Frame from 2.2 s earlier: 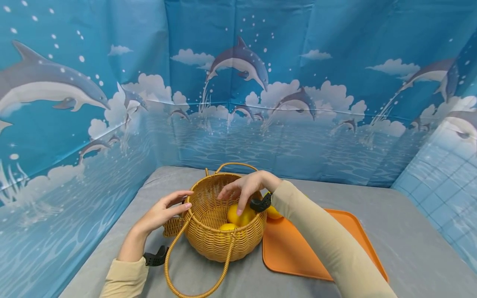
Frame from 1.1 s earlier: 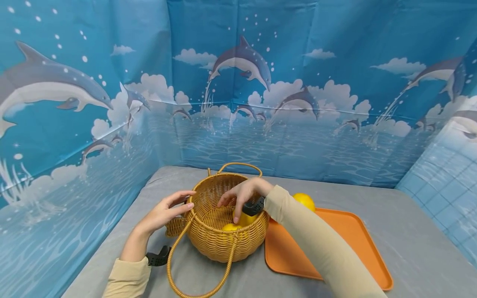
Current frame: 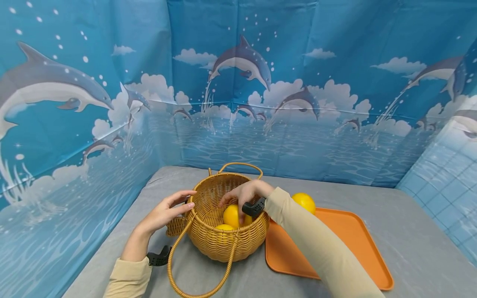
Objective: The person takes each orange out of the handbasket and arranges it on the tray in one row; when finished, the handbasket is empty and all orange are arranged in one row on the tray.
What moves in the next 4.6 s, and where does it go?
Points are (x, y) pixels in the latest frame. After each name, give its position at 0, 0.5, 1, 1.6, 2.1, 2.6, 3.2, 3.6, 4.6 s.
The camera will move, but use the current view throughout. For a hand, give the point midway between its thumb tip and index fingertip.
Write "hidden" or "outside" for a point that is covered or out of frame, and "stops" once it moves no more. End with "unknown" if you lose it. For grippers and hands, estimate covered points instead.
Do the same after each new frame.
yellow orange: (235, 217) (231, 216) (231, 215) (229, 215) (229, 215) (230, 215) (228, 213) (224, 204) (289, 190)
right hand: (236, 214) (235, 213) (234, 211) (234, 210) (235, 213) (235, 213) (234, 210) (229, 201) (299, 187)

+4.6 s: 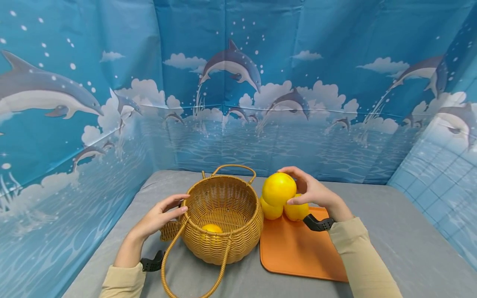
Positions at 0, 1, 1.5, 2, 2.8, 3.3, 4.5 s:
yellow orange: (279, 190) (332, 208) (330, 212) (324, 212) (322, 210) (322, 210) hidden
right hand: (290, 187) (340, 202) (339, 205) (335, 205) stops

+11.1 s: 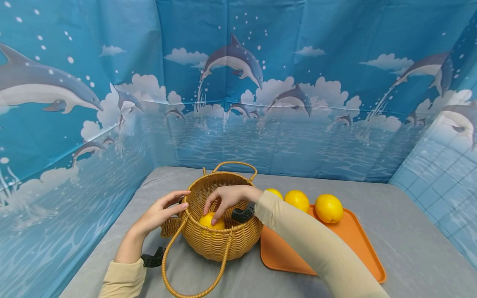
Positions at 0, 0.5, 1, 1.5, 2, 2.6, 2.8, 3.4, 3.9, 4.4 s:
yellow orange: (212, 223) (212, 222) (212, 221) (211, 221) (211, 221) (211, 220) (211, 219) (209, 209) (231, 184) (294, 173)
right hand: (216, 218) (215, 218) (217, 220) (216, 220) (217, 220) (217, 218) (216, 217) (215, 203) (244, 178) (309, 171)

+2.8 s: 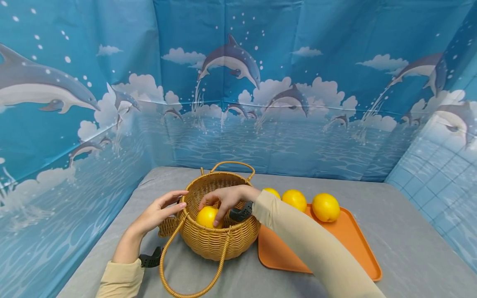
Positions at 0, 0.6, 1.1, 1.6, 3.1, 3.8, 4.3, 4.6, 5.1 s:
yellow orange: (209, 219) (207, 209) (229, 183) (292, 172) (356, 196) (353, 203) (334, 182) stops
right hand: (214, 216) (213, 203) (241, 177) (306, 170) (370, 196) (363, 201) (357, 206) (358, 204) (356, 196)

